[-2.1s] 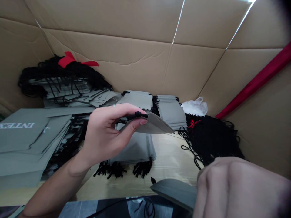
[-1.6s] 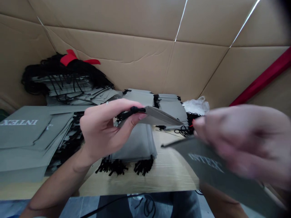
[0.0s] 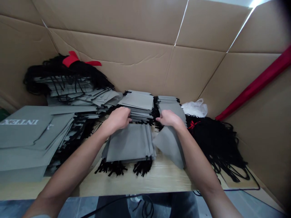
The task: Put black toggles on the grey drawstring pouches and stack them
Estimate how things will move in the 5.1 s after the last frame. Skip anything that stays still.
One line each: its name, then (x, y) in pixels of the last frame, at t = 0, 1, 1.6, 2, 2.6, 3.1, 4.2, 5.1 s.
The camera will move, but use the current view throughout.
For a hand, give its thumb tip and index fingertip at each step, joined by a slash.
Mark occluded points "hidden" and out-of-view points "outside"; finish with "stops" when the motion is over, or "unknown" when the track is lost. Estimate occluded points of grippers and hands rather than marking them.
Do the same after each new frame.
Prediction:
grey INTEX drawstring pouch: (170, 145) (173, 122) (156, 161) (160, 149) (158, 145) (156, 145) (151, 150) (153, 147)
grey INTEX drawstring pouch: hidden hidden (184, 168) (190, 169) (181, 156) (190, 156) (187, 159) (186, 158)
left hand: (134, 119)/(131, 115) (160, 115)/(155, 114) (162, 126)/(161, 137) (169, 125)/(168, 117) (162, 117)/(164, 112) (159, 122)/(165, 121) (155, 126)/(156, 129) (155, 127)/(160, 126)
right hand: (157, 123)/(159, 120) (174, 104)/(175, 107) (167, 123)/(164, 115) (167, 115)/(169, 120) (169, 114)/(168, 115) (171, 120)/(170, 119) (168, 123)/(164, 126) (168, 121)/(166, 121)

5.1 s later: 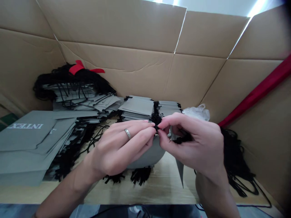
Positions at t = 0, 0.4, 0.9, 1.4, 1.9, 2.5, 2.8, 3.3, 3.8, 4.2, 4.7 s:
grey INTEX drawstring pouch: (148, 156) (144, 159) (143, 162) (142, 164) (145, 153) (144, 155) (152, 163) (151, 159) (149, 147) (144, 162) (148, 157)
grey INTEX drawstring pouch: (180, 170) (178, 168) (178, 168) (176, 167) (181, 169) (182, 168) (181, 168) (179, 162) (177, 162) (172, 169) (176, 166)
left hand: (151, 136)/(155, 135) (151, 132)/(154, 134) (151, 131)/(155, 132) (153, 130)/(155, 128) (154, 131)/(159, 133) (154, 131)/(156, 132) (154, 132)/(157, 134) (162, 136)/(165, 124) (155, 126)/(161, 125) (154, 127)/(155, 129) (160, 129)/(161, 120)
right hand: (164, 129)/(161, 130) (163, 131)/(162, 133) (165, 128)/(161, 129) (165, 129)/(165, 127) (169, 128)/(166, 128) (167, 128)/(164, 128) (166, 131)/(165, 129) (168, 127)/(169, 124) (165, 127)/(166, 125) (162, 127)/(163, 125) (167, 121)/(169, 121)

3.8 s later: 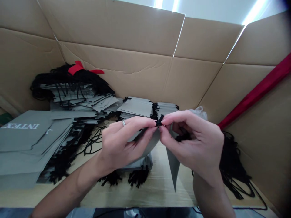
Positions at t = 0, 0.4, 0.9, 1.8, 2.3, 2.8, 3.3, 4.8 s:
grey INTEX drawstring pouch: (146, 149) (140, 165) (145, 159) (154, 156) (135, 185) (138, 176) (135, 184) (139, 188)
grey INTEX drawstring pouch: (173, 165) (169, 172) (172, 169) (189, 176) (180, 172) (183, 173) (188, 174) hidden
left hand: (152, 128)/(158, 127) (151, 130)/(152, 131) (158, 131)/(159, 122) (151, 134)/(162, 140) (155, 136)/(157, 142) (154, 136)/(152, 146) (153, 136)/(144, 149) (154, 137)/(147, 151)
right hand: (163, 129)/(163, 127) (159, 129)/(160, 128) (164, 123)/(166, 123) (160, 139)/(163, 136) (156, 145)/(159, 136) (156, 145)/(159, 132) (158, 138)/(165, 137) unknown

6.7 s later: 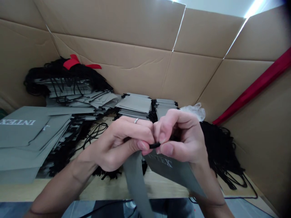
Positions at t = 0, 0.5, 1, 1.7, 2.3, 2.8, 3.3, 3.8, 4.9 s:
grey INTEX drawstring pouch: (135, 179) (127, 183) (130, 187) (136, 185) (119, 183) (120, 189) (121, 180) (115, 183) (116, 184)
grey INTEX drawstring pouch: (174, 170) (180, 165) (171, 177) (163, 164) (155, 160) (152, 163) (155, 160) (153, 162) (155, 168)
left hand: (158, 146)/(142, 159) (154, 136)/(145, 151) (157, 140)/(141, 158) (168, 142)/(157, 141) (151, 125)/(148, 125) (150, 136)/(147, 150) (157, 129)/(157, 128) (154, 125)/(158, 126) (156, 132)/(156, 132)
right hand: (153, 155)/(163, 142) (148, 150)/(156, 138) (154, 150)/(160, 135) (168, 130)/(171, 114) (157, 128)/(163, 119) (156, 133)/(154, 119) (156, 128)/(160, 123) (158, 129)/(164, 120) (155, 135)/(157, 125)

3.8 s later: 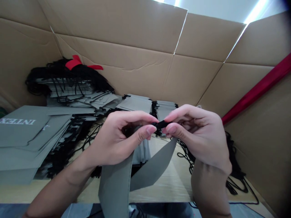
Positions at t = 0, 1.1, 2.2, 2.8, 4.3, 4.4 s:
grey INTEX drawstring pouch: (116, 187) (117, 188) (142, 173) (146, 163) (151, 170) (142, 170)
grey INTEX drawstring pouch: (155, 166) (156, 172) (169, 175) hidden hidden hidden
left hand: (156, 128)/(160, 129) (157, 135)/(158, 135) (163, 132)/(152, 134) (154, 123)/(151, 128) (156, 128)/(158, 131) (158, 132)/(158, 131)
right hand: (159, 132)/(165, 123) (156, 137)/(158, 128) (152, 139)/(159, 131) unknown

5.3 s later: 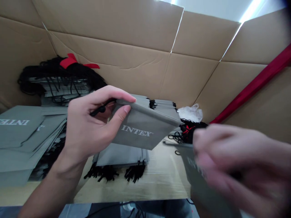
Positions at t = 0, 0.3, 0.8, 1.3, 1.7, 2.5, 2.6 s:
grey INTEX drawstring pouch: (139, 127) (136, 128) (141, 142) (143, 150) (144, 148) (148, 154) (148, 155)
grey INTEX drawstring pouch: (202, 179) (187, 167) (173, 159) (177, 165) (180, 170) (194, 176) (194, 176)
left hand: (133, 107)/(134, 102) (121, 100)/(122, 97) (138, 122)/(146, 122) (150, 124)/(154, 123) (151, 121)/(153, 118) (148, 132)/(152, 134) (147, 134)/(149, 137)
right hand: (198, 162)/(199, 158) (168, 120)/(165, 116) (161, 118)/(160, 117) (161, 121)/(157, 119) (157, 121)/(163, 121) (160, 130)/(156, 131) (160, 132)/(156, 133)

